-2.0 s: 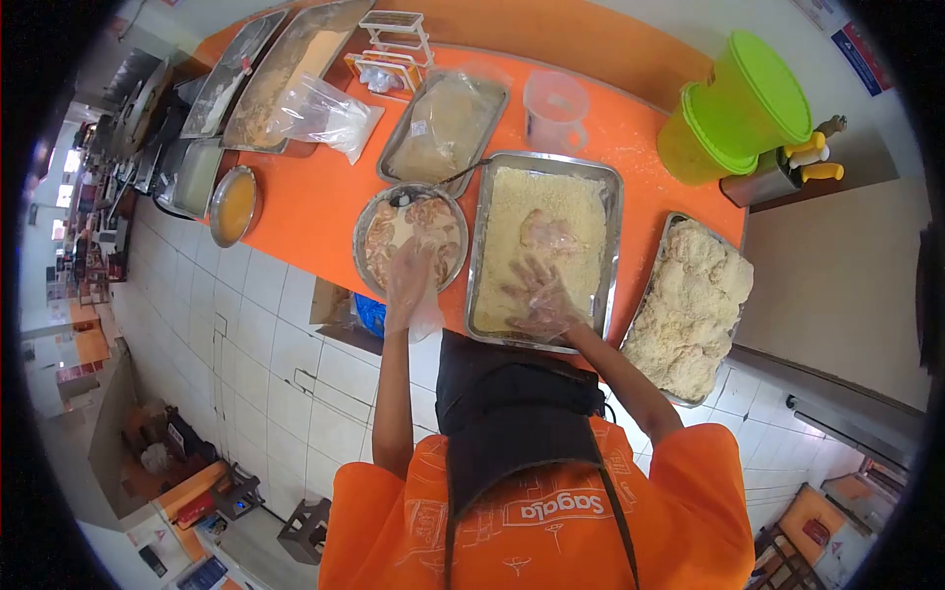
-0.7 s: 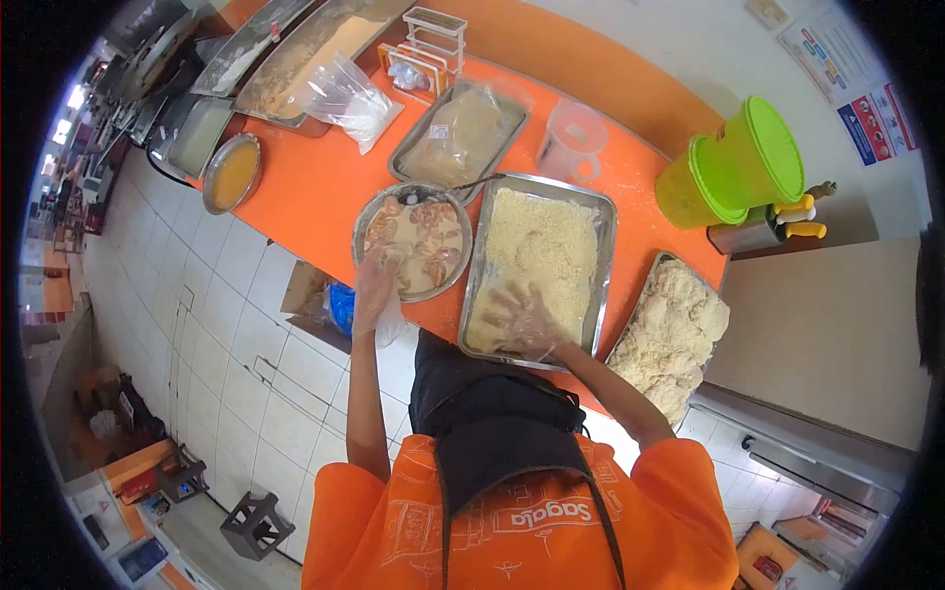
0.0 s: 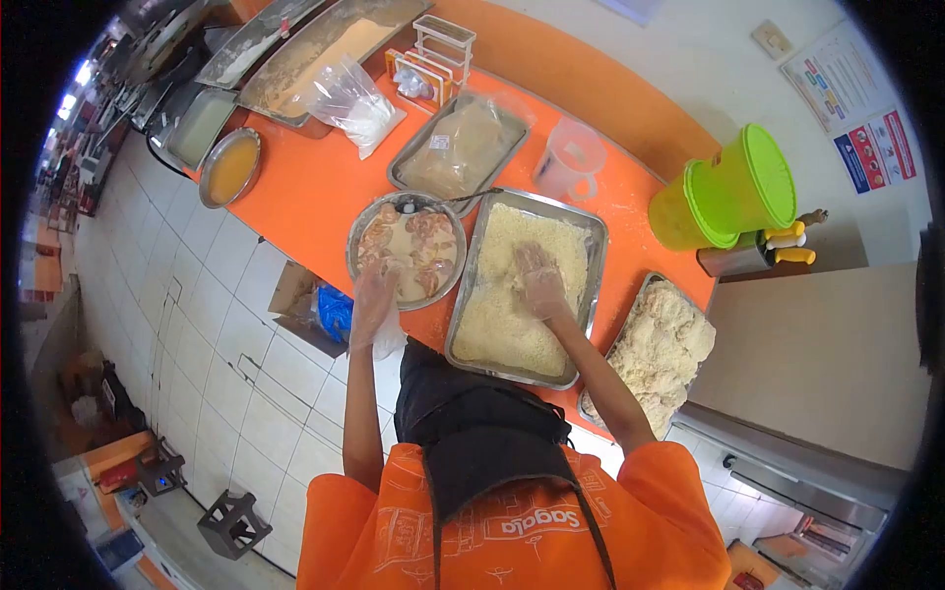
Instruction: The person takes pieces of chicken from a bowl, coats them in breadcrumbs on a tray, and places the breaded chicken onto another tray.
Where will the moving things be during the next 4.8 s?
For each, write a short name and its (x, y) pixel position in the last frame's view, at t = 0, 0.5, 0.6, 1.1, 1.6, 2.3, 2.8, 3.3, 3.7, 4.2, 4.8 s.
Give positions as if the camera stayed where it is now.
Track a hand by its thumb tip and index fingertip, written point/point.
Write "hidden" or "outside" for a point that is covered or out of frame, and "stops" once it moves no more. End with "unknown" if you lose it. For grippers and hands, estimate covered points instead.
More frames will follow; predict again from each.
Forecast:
chicken piece: (532, 265) (517, 284) (517, 285) (517, 298) (517, 295) (507, 276) (510, 289) (517, 295) (515, 301) (515, 284) (527, 281)
left hand: (394, 269)/(387, 262) (406, 257)/(400, 250) (411, 258)/(405, 249) (413, 264)/(410, 254) (416, 258)/(413, 248) (424, 267)/(414, 252) (416, 261)/(408, 257) (425, 245)/(419, 239) (414, 258)/(408, 252) (397, 272)/(390, 265) (434, 286)/(428, 269)
right hand: (513, 275)/(523, 249) (498, 285)/(507, 280) (498, 280)/(507, 271) (487, 362)/(479, 351) (502, 314)/(500, 288) (484, 273)/(488, 259) (490, 302)/(490, 274) (545, 254)/(555, 238) (503, 316)/(504, 287) (496, 284)/(496, 270) (505, 272)/(507, 259)

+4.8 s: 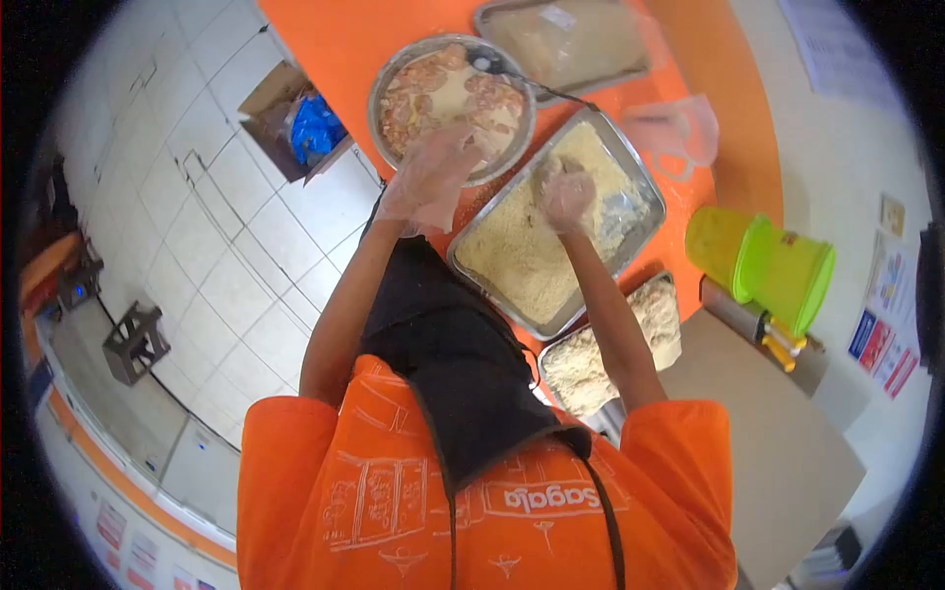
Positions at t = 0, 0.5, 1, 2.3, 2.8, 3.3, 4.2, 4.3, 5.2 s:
chicken piece: (558, 209) (558, 225) (558, 225) (556, 200) (562, 205) (579, 248) (586, 254) (572, 237) (653, 340)
left hand: (475, 174)/(477, 150) (461, 154)/(448, 137) (463, 161)/(450, 145) (488, 142)/(489, 126) (476, 152)/(471, 139) (465, 135)/(461, 118) (486, 147)/(481, 139) (489, 150)/(483, 141) (472, 143)/(469, 129)
right hand: (536, 183)/(544, 170) (489, 279)/(474, 255) (512, 229)/(520, 224) (523, 209)/(537, 182) (543, 207)/(548, 171) (546, 233)/(578, 220) (570, 241)/(571, 218) (555, 225)/(561, 207) (640, 339)/(643, 315)

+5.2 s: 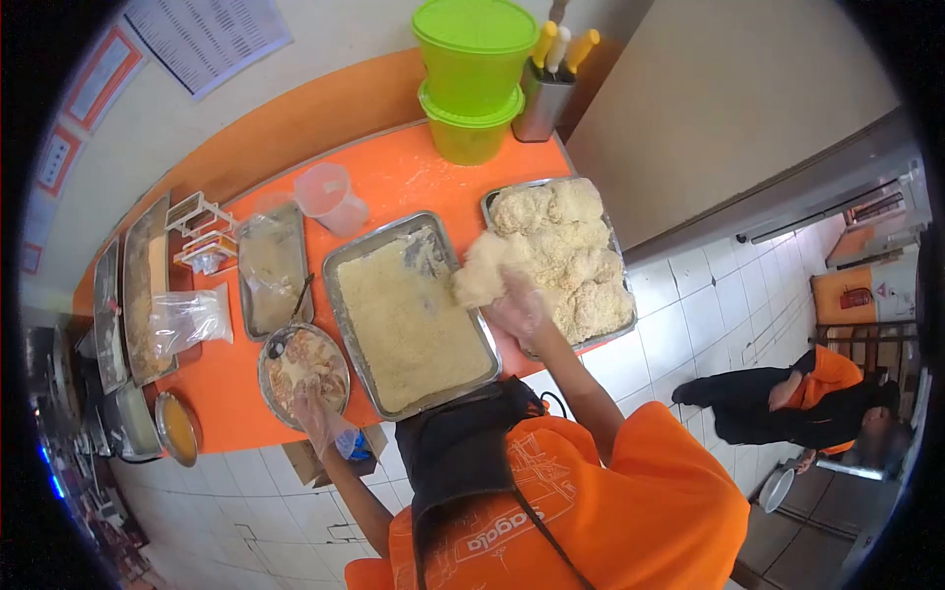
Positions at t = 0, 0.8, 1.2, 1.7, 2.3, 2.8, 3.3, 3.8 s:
chicken piece: (484, 270) (589, 248) (589, 242) (578, 240) stops
left hand: (310, 386)/(309, 379) (311, 367)/(310, 360) (311, 370)/(304, 363) (310, 369)/(306, 357) (291, 389)/(289, 381) (285, 417)/(287, 409) (287, 385)/(278, 385) (273, 400)/(264, 393)
right hand: (506, 268)/(485, 259) (594, 231)/(598, 230) (604, 233)/(614, 231) (578, 222)/(601, 203) (420, 359)/(426, 353) (377, 308)/(387, 304) (420, 332)/(426, 329) (417, 333)/(423, 329)

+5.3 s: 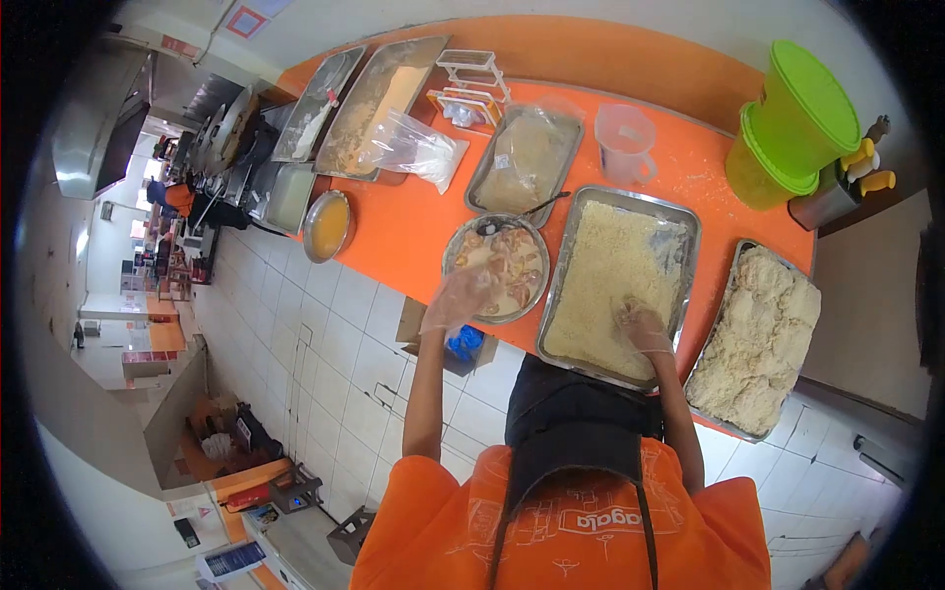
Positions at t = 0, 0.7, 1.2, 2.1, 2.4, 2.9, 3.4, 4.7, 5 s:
left hand: (488, 288)/(484, 277) (497, 274)/(493, 260) (470, 253)/(463, 242) (483, 284)/(472, 280) (487, 286)/(480, 274) (469, 274)/(467, 255) (479, 302)/(481, 294) (469, 271)/(459, 258) (482, 273)/(478, 260)

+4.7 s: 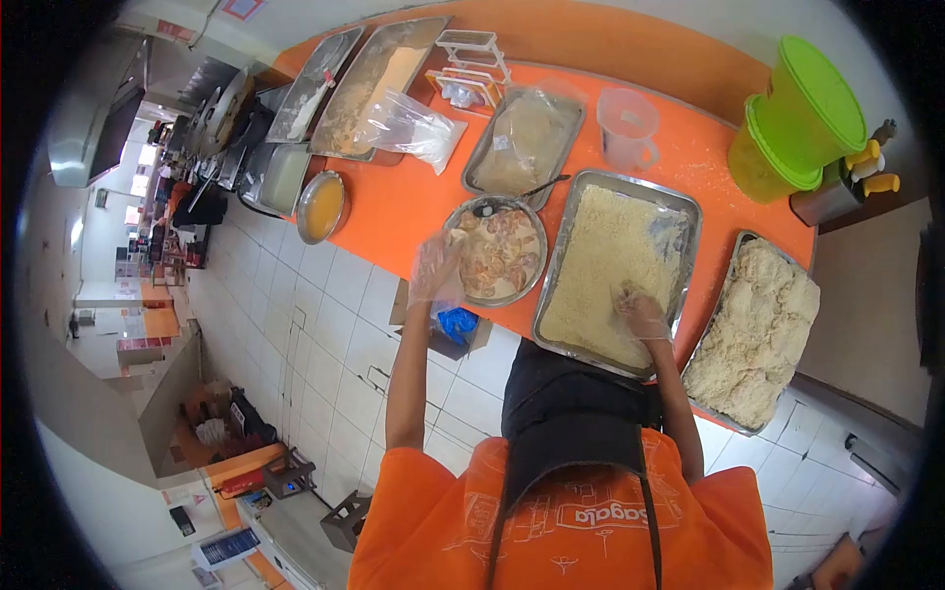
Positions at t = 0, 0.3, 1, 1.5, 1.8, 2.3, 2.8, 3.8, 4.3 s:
left hand: (464, 253)/(455, 239) (478, 255)/(474, 241) (458, 246)/(446, 233) (474, 250)/(467, 228) (479, 256)/(476, 234) (467, 252)/(463, 231) (477, 250)/(473, 240) (462, 236)/(455, 220) (473, 249)/(463, 236)
right hand: (621, 300)/(625, 299) (622, 299)/(626, 296) (621, 297)/(626, 296) (620, 299)/(626, 296) (622, 298)/(625, 294) (620, 297)/(626, 292) (619, 297)/(624, 290) (609, 268)/(612, 263) (611, 314)/(614, 308)

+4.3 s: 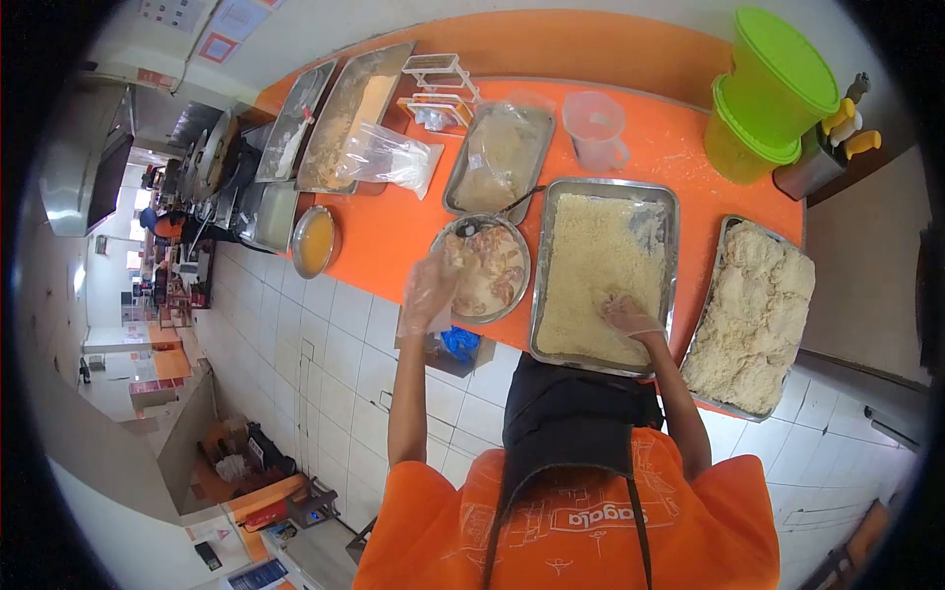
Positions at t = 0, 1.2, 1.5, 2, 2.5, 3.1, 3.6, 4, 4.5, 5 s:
chicken piece: (455, 258) (588, 247) (590, 245) (590, 245) (577, 241) (573, 244) (576, 248) (580, 248) (588, 259) (603, 258)
left hand: (456, 270)/(445, 258) (550, 236)/(544, 221) (500, 244)/(493, 232) (473, 268)/(463, 259) (473, 272)/(460, 259) (475, 288)/(463, 278) (476, 290)/(466, 281) (479, 286)/(461, 269) (484, 291)/(471, 274) (491, 295)/(476, 278)
right hand: (604, 316)/(607, 311) (625, 322)/(632, 309) (602, 310)/(616, 279) (559, 326)/(557, 301) (574, 255)/(569, 231) (570, 348)/(559, 319) (573, 262)/(565, 229) (561, 244)/(559, 219) (568, 262)/(567, 250) (576, 354)/(564, 335)

